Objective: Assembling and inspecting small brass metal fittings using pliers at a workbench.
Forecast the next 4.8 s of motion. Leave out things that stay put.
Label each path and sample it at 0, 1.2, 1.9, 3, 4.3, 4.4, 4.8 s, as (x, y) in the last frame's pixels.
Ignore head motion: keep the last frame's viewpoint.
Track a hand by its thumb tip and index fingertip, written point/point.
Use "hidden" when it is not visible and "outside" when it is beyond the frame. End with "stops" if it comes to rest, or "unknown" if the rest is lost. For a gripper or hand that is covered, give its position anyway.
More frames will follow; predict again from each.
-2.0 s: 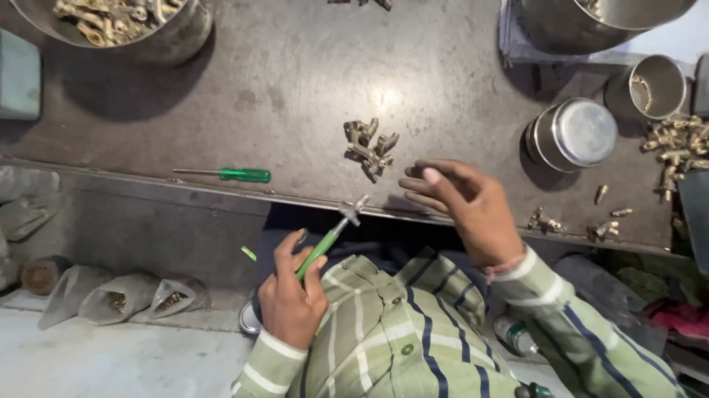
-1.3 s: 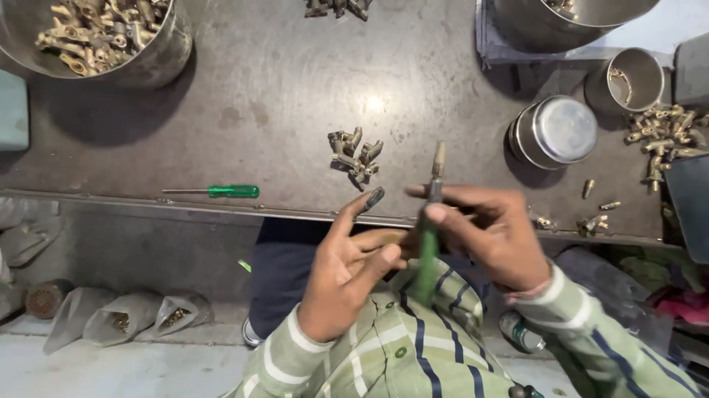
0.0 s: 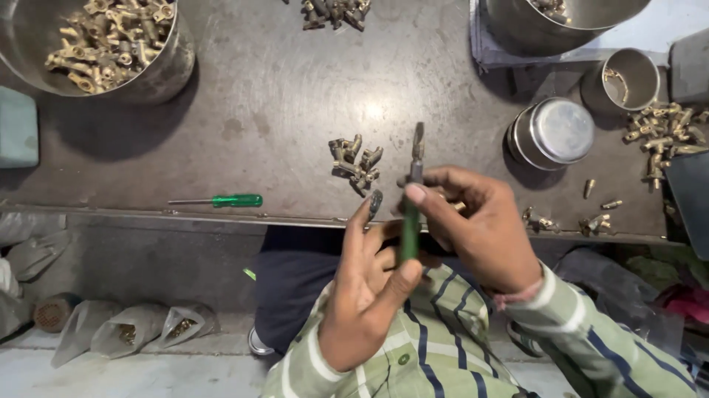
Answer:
green-handled lapping tool: (411, 227) (381, 218) (399, 224) (383, 228) (389, 219) (390, 222) (345, 273)
brass valve fitting: (452, 207) (441, 176) (450, 182) (455, 175) hidden hidden hidden
brass valve fitting: (370, 159) (370, 159) (370, 159) (370, 159) (432, 172) (430, 173) (369, 221)
left hand: (412, 264)/(374, 194) (357, 243)/(354, 218) (383, 244)/(379, 209) (367, 240)/(346, 202) (376, 244)/(369, 203) (369, 241)/(358, 207) (330, 279)/(330, 261)
right hand: (416, 194)/(407, 192) (457, 177)/(443, 170) (469, 171)/(458, 168) (469, 179)/(457, 163) (440, 192)/(441, 181) (434, 200)/(436, 187) (385, 244)/(390, 234)

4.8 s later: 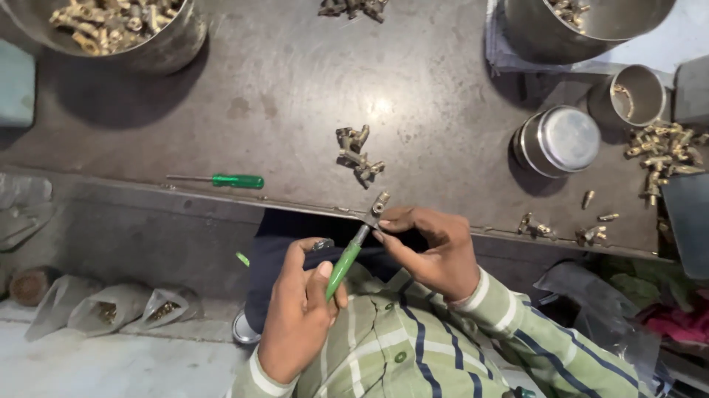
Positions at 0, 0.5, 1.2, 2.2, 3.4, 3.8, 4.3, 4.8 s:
green-handled lapping tool: (345, 262) (349, 247) (481, 268) (467, 255) (384, 229) (400, 230) (417, 207) (394, 228)
brass valve fitting: (376, 210) (383, 200) (507, 223) (498, 216) (464, 191) (458, 180) (470, 172) (468, 185)
left hand: (329, 267)/(330, 249) (346, 253)/(327, 221) (400, 244)/(394, 184) (423, 260)/(387, 180) (359, 239)/(351, 200) (380, 244)/(377, 219) (405, 220)/(403, 190) (381, 235)/(374, 195)
right hand: (388, 236)/(393, 227) (391, 201)/(387, 174) (460, 220)/(446, 187) (453, 208)/(432, 186) (478, 188)/(461, 166) (468, 188)/(457, 174) (486, 172)/(474, 165) (476, 181)/(456, 162)

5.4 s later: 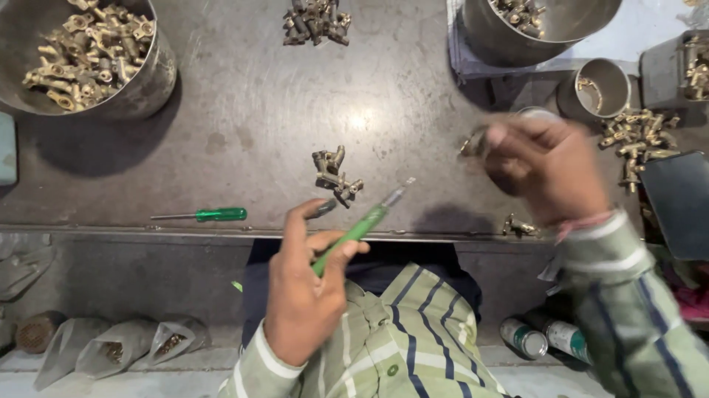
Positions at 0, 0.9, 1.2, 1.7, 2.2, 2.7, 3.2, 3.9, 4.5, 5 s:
green-handled lapping tool: (357, 231) (299, 245) (361, 225) (323, 270) (357, 250) (453, 261) (480, 293) (400, 231) (383, 218) (368, 242)
brass valve fitting: (337, 157) (351, 167) (401, 181) (363, 219) (400, 186) hidden hidden (437, 208) (424, 185) (428, 200)
left hand: (345, 242)/(325, 203) (296, 256)/(270, 229) (355, 243)/(341, 205) (321, 281)/(298, 253) (344, 263)/(330, 234) (388, 267)/(368, 204) (343, 262)/(393, 203) (398, 264)/(360, 202) (348, 249)/(372, 215) (348, 253)/(335, 213)
right hand: (494, 137)/(485, 129) (365, 164)/(363, 158) (420, 187)/(415, 183) (392, 235)/(384, 209) (397, 192)/(387, 175) (441, 218)/(425, 204) (441, 244)/(418, 222) (408, 194)/(395, 190) (449, 170)/(432, 161) (435, 201)/(416, 167)

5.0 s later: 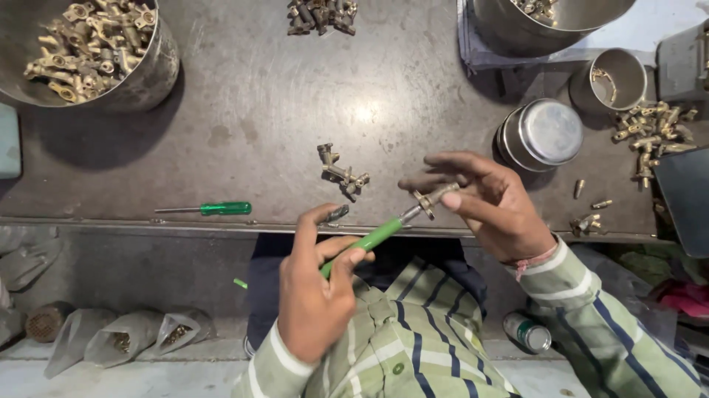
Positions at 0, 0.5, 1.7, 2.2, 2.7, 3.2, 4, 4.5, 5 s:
green-handled lapping tool: (372, 239) (373, 230) (389, 242) (377, 235) (355, 247) (344, 235) (323, 240) (332, 239) (337, 246)
brass valve fitting: (435, 197) (431, 189) (442, 190) (430, 191) (419, 205) (601, 26) (436, 23) (532, 12) hidden
left hand: (352, 250)/(340, 209) (340, 252)/(348, 226) (370, 254)/(365, 221) (362, 246)/(351, 213) (349, 255)/(332, 215) (340, 243)/(319, 213) (319, 247)/(295, 223) (328, 249)/(307, 222) (332, 254)/(308, 227)
right hand: (442, 197)/(423, 162) (448, 183)/(430, 171) (457, 190)/(442, 176) (446, 191)/(428, 175) (432, 200)/(424, 192) outside (447, 31)/(437, 12) outside (657, 18)/(658, 4)

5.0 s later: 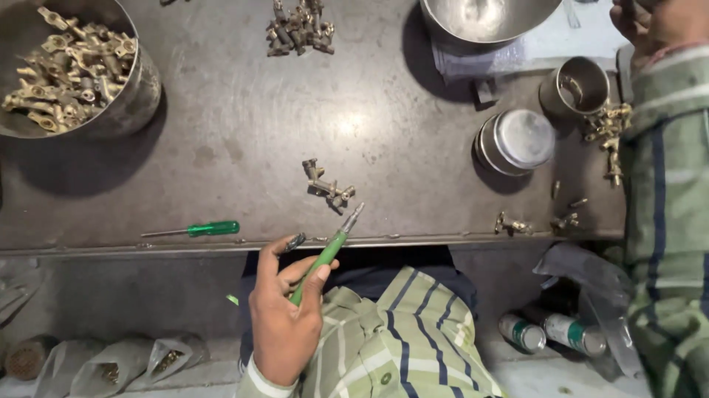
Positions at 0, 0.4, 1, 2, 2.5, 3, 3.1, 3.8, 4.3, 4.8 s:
green-handled lapping tool: (326, 256) (332, 258) (290, 262) (341, 249) (311, 278) (347, 271) (323, 282) (384, 254) (467, 284) (473, 287)
brass valve fitting: (338, 197) (338, 197) (338, 193) (384, 212) (342, 242) (390, 230) (364, 242) (415, 258) (465, 244) (472, 247)
left hand: (321, 265)/(297, 239) (329, 269)/(303, 244) (285, 274)/(259, 252) (335, 267)/(328, 228) (304, 295)/(294, 274) (346, 281)/(316, 247) (317, 292)/(293, 269) (369, 251)/(359, 218) (353, 261)/(372, 207) (336, 268)/(381, 205)
right hand: (613, 24)/(613, 12) (610, 16)/(600, 1) (354, 201)/(353, 184) (392, 208)/(384, 203) (379, 205)/(371, 195) (401, 203)/(385, 191) (400, 200)/(382, 193) (414, 214)/(391, 211) (430, 245)/(412, 217) (430, 247)/(408, 224)

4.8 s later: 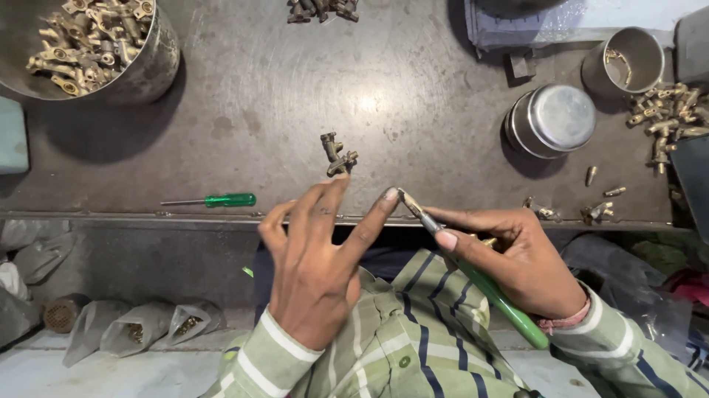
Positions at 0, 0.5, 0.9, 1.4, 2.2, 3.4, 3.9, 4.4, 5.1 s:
green-handled lapping tool: (485, 284) (412, 224) (365, 223) (354, 222) (372, 211) (380, 217) (379, 225) (372, 224) (340, 220)
brass valve fitting: (487, 242) (442, 198) (442, 162) (408, 184) (422, 174) (431, 153) (433, 160) (421, 158) (405, 162)
left hand: (343, 256)/(392, 193) (403, 257)/(362, 193) (345, 244)/(337, 217) (328, 246)/(329, 215) (340, 240)/(343, 215) (353, 235)/(341, 203) (356, 244)/(343, 208) (349, 242)/(333, 206) (326, 241)/(315, 211)
right hand: (442, 240)/(421, 214) (406, 190)/(399, 180) (466, 141)/(444, 138) (429, 172)/(414, 164) (442, 164)/(426, 166) unknown

